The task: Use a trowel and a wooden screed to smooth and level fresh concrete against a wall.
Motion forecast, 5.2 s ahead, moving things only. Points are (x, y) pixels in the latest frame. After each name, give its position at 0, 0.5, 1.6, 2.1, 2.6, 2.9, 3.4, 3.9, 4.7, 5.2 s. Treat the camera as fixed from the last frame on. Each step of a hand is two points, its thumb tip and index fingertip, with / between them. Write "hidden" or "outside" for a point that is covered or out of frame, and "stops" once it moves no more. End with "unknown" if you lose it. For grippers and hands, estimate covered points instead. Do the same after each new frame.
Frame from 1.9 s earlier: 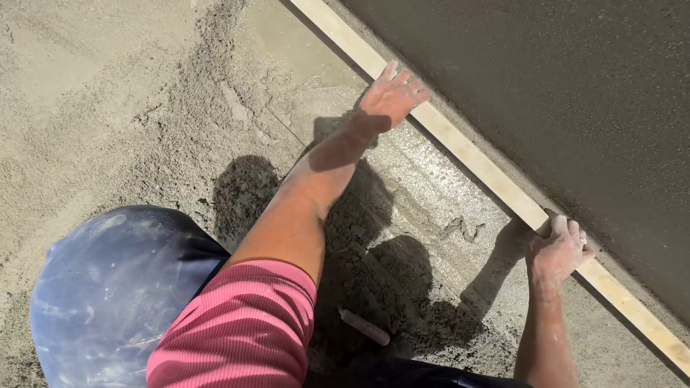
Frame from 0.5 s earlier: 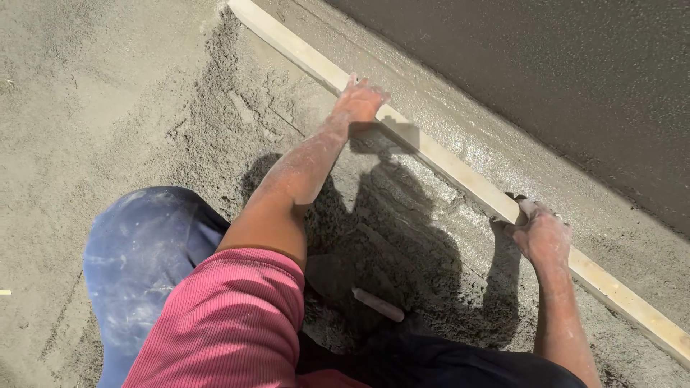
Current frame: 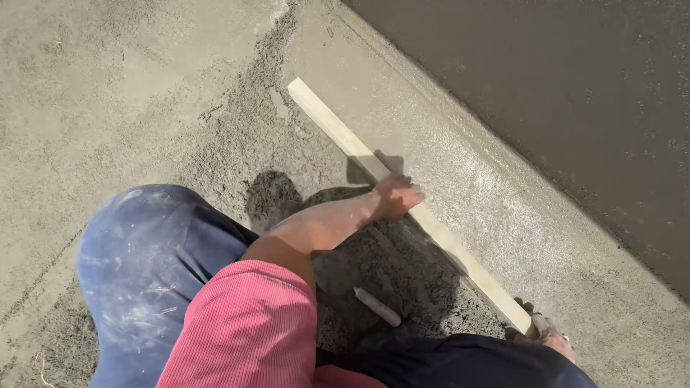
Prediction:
long wooden screed board: (464, 259) (270, 160) (156, 141) (168, 135) (199, 139) (206, 141) (216, 181) (201, 156) (210, 137) (196, 147)
left hand: (402, 199)/(413, 199) (306, 205)/(327, 194) unknown
right hand: (516, 338)/(525, 320) (404, 273)/(412, 247) (237, 100)/(220, 83) (219, 87)/(204, 74) (228, 88)/(219, 81) (233, 90)/(227, 89) (253, 132)/(245, 127) (231, 110)/(219, 103) (236, 96)/(228, 87) (230, 121)/(207, 103)

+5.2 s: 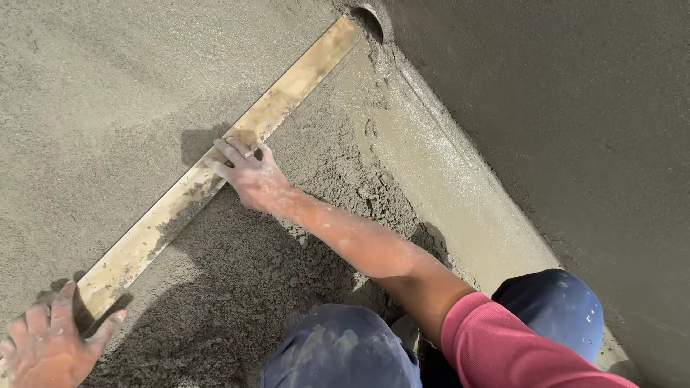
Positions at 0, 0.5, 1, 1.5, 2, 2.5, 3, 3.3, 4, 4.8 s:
long wooden screed board: (167, 216) (181, 212) (192, 206) (206, 207) (195, 214) (201, 198) (178, 232) (166, 246) (176, 353) (438, 216)
left hand: (107, 311)/(52, 293) (139, 302)/(85, 290) (182, 263)/(135, 242) (212, 238)/(171, 215) (145, 302)/(96, 289) (170, 271)/(124, 248) (108, 322)/(60, 303) (109, 343)/(64, 322) outside/(134, 352) (415, 196)/(436, 186)
right hand: (250, 182)/(210, 153) (250, 175)/(224, 139) (277, 133)/(258, 111) (309, 114)/(289, 90) (259, 166)/(236, 145) (279, 140)/(256, 115) (226, 196)/(219, 178) (222, 200)/(216, 192) (344, 269)/(326, 238) (523, 309)/(537, 290)

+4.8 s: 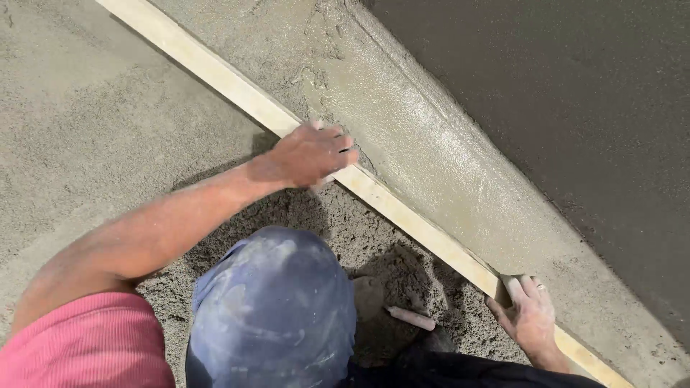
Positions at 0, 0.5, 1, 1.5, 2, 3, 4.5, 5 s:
long wooden screed board: (372, 192) (497, 198) (489, 204) (484, 195) (474, 190) (471, 239) (479, 206) (475, 189)
left hand: (326, 168)/(352, 157) (490, 176)/(505, 165) (445, 160)/(478, 153) (430, 147)/(457, 141) (429, 146)/(455, 141) (429, 196)/(441, 187) (396, 122)/(422, 117) (388, 113)/(416, 107)
right hand: (486, 301)/(505, 280) (559, 308)/(578, 299) (543, 280)/(548, 279) (538, 266)/(542, 259) (543, 265)/(540, 263) (520, 307)/(530, 298) (498, 255)/(515, 238) (510, 237)/(518, 225)

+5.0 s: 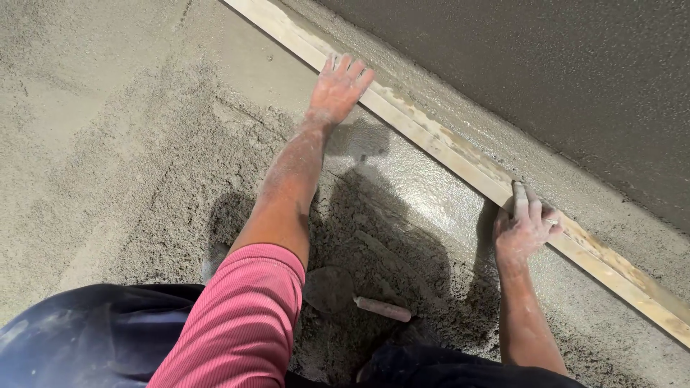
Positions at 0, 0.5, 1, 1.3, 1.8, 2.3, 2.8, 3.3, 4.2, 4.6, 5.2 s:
long wooden screed board: (453, 153) (451, 151) (449, 154) (446, 179) (446, 228) (438, 202) (437, 171) (440, 195) (478, 225) (526, 216) (505, 267)
left hand: (339, 88)/(368, 73) (339, 85)/(371, 72) (340, 78)/(372, 66) (332, 98)/(366, 86) (336, 150)/(364, 134) (333, 132)/(353, 115) (324, 78)/(351, 67) (323, 111)/(353, 96) (363, 162)/(370, 151) (438, 182)/(454, 164) (438, 236)/(449, 221)
right hand: (513, 203)/(518, 188) (512, 200)/(516, 184) (501, 210)/(510, 189) (487, 231)/(497, 210) (483, 281)/(493, 263) (476, 251)/(488, 235) (465, 211)/(477, 204) (465, 240)/(478, 227) (542, 280)/(553, 264) (636, 295)/(641, 282) (632, 346)/(622, 333)

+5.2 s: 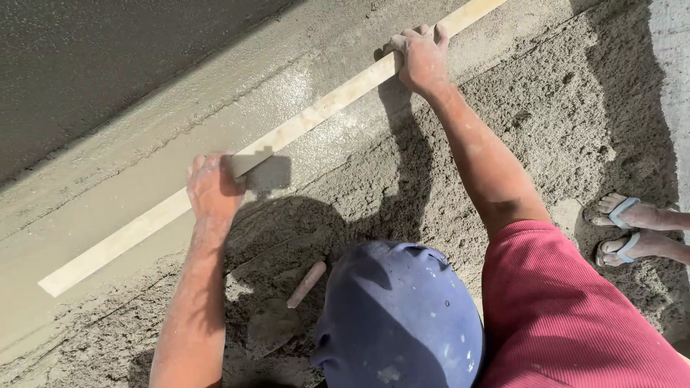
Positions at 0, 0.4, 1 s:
long wooden screed board: (291, 129) (328, 128) (249, 139)
left hand: (241, 177)/(227, 161) (253, 181)/(239, 172) (134, 217)/(121, 184)
right hand: (401, 51)/(389, 53) (419, 79)/(409, 83) (325, 119)/(331, 98)

